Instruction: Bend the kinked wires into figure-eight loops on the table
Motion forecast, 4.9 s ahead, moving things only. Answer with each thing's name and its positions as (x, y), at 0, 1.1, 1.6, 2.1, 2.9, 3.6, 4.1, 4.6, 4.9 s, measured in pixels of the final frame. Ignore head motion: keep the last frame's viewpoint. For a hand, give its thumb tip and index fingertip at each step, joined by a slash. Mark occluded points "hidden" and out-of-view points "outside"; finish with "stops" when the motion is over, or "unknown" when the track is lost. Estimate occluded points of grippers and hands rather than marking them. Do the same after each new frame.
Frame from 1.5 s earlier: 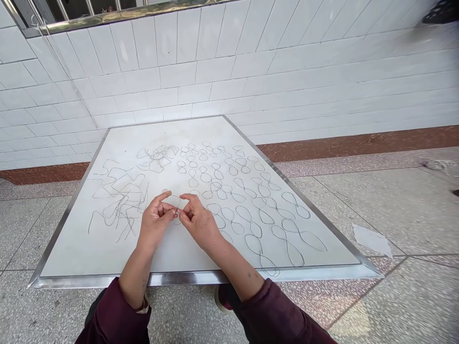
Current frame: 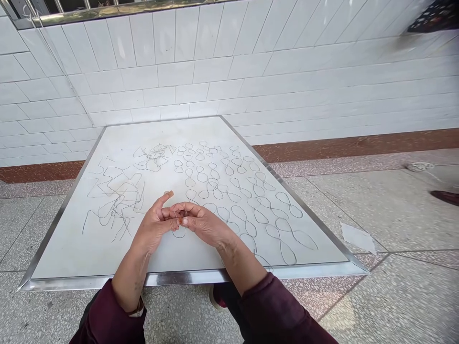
thin dark wire: (179, 224) (180, 226) (180, 217) (178, 210) stops
left hand: (183, 219)/(173, 192) (184, 222)/(176, 193) (184, 214)/(173, 190) (177, 206)/(172, 192) (179, 210)/(172, 195) (179, 209)/(173, 195) (177, 210)/(173, 195) stops
right hand: (180, 219)/(173, 213) (189, 212)/(176, 211) (185, 212)/(178, 206) (181, 209)/(183, 210) (179, 212)/(178, 210) (177, 217)/(173, 208) (180, 217)/(172, 205) stops

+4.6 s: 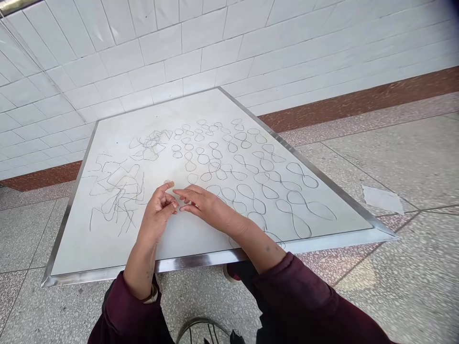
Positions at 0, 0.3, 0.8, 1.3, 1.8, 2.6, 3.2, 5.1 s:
thin dark wire: (177, 203) (177, 202) (175, 201) (180, 201) (178, 194) (177, 192) (177, 188) (179, 169)
left hand: (178, 202)/(174, 184) (177, 201)/(171, 182) (176, 199)/(170, 182) (181, 203)/(172, 182) (182, 200)/(169, 182) (173, 198)/(173, 186) (181, 198)/(181, 182) (223, 261)/(227, 274)
right hand: (181, 206)/(172, 194) (181, 206)/(172, 192) (182, 206)/(175, 193) (188, 198)/(186, 203) (189, 192)/(190, 194) (217, 171)/(217, 177) (247, 161)/(244, 167) (177, 191)/(176, 199)

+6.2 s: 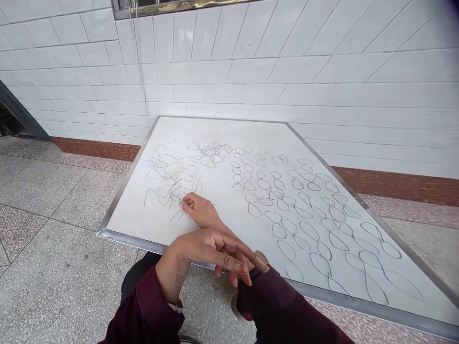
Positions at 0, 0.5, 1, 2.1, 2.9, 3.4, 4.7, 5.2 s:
thin dark wire: (180, 204) (187, 201) (193, 204) (221, 209) (247, 233) (252, 229) (261, 223) (249, 215)
left hand: (244, 271)/(266, 267) (246, 265)/(266, 261) (246, 260)/(261, 263) (195, 196)/(198, 183) (224, 214)/(240, 205) (226, 216)/(242, 207) (251, 217)/(235, 194) (239, 208)/(221, 191)
right hand: (181, 204)/(182, 203) (190, 202)/(187, 200) (194, 204)/(193, 204) (224, 211)/(226, 210) (242, 221)/(236, 222) (247, 214)/(241, 222) (259, 207)/(254, 214) (253, 208)/(247, 203)

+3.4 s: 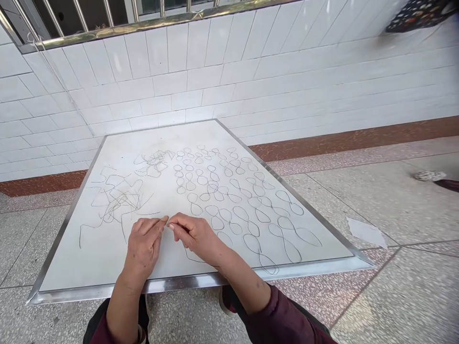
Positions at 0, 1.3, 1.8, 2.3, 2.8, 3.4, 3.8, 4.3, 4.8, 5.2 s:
thin dark wire: (179, 237) (186, 229) (176, 224) (171, 225) (170, 227) (168, 241) (169, 241) (168, 243) (168, 239) (172, 226)
left hand: (160, 230)/(170, 218) (172, 228)/(165, 205) (164, 221)/(154, 205) (158, 220)/(149, 207) (157, 218)/(154, 206) (161, 224)/(156, 210) (160, 225)/(154, 210) (155, 224)/(147, 209) (158, 224)/(151, 209) (151, 222)/(151, 208)
right hand: (171, 225)/(169, 233) (181, 213)/(181, 221) (173, 217)/(174, 211) (170, 225)/(168, 221) (169, 224)/(168, 224) (164, 226)/(165, 242) (163, 231)/(168, 247) (161, 236)/(166, 250) (162, 233)/(164, 243) (170, 221)/(168, 230)

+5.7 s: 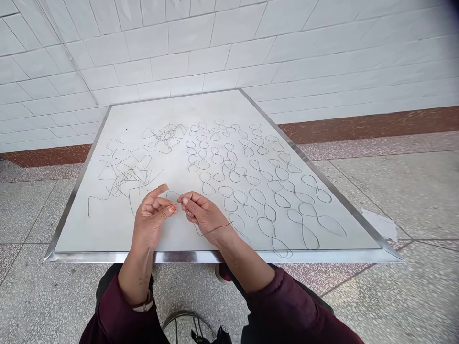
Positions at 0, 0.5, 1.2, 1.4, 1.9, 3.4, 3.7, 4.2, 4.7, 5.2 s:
thin dark wire: (184, 206) (182, 214) (184, 215) (183, 215) (163, 203) (174, 207) stops
left hand: (174, 205)/(166, 186) (179, 205)/(171, 186) (182, 209)/(179, 190) (183, 209)/(177, 188) (160, 195)/(150, 184) (164, 199)/(158, 186) (168, 199)/(161, 188) (168, 200)/(155, 182) (170, 202)/(158, 183) (171, 201)/(162, 189)
right hand: (181, 197)/(178, 202) (183, 198)/(184, 203) (182, 200)/(185, 205) (182, 197)/(185, 203) (172, 217)/(172, 212) (185, 205)/(172, 206) (190, 203)/(174, 204) (180, 204)/(176, 203) (176, 208)/(172, 198) (177, 205)/(176, 200)

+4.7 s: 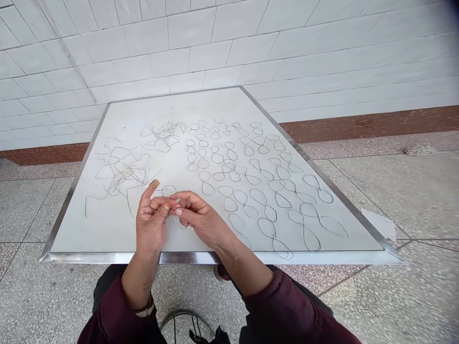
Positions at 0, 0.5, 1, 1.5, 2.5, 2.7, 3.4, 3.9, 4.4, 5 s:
thin dark wire: (175, 205) (176, 206) (179, 209) (179, 212) (181, 218) stops
left hand: (169, 202)/(157, 182) (169, 202)/(160, 189) (174, 205)/(166, 193) (177, 207)/(172, 195) (180, 212)/(177, 196) (180, 212)/(177, 197) (182, 210)/(178, 196) (184, 213)/(180, 197) (185, 219)/(181, 197) (183, 214)/(173, 192)
right hand: (175, 209)/(171, 199) (176, 206)/(175, 200) (178, 207)/(181, 205) (178, 209)/(182, 210) (178, 215)/(174, 212) (178, 212)/(179, 213) (179, 209)/(181, 213) (181, 203)/(183, 210) (181, 210)/(183, 217) (180, 203)/(179, 210)

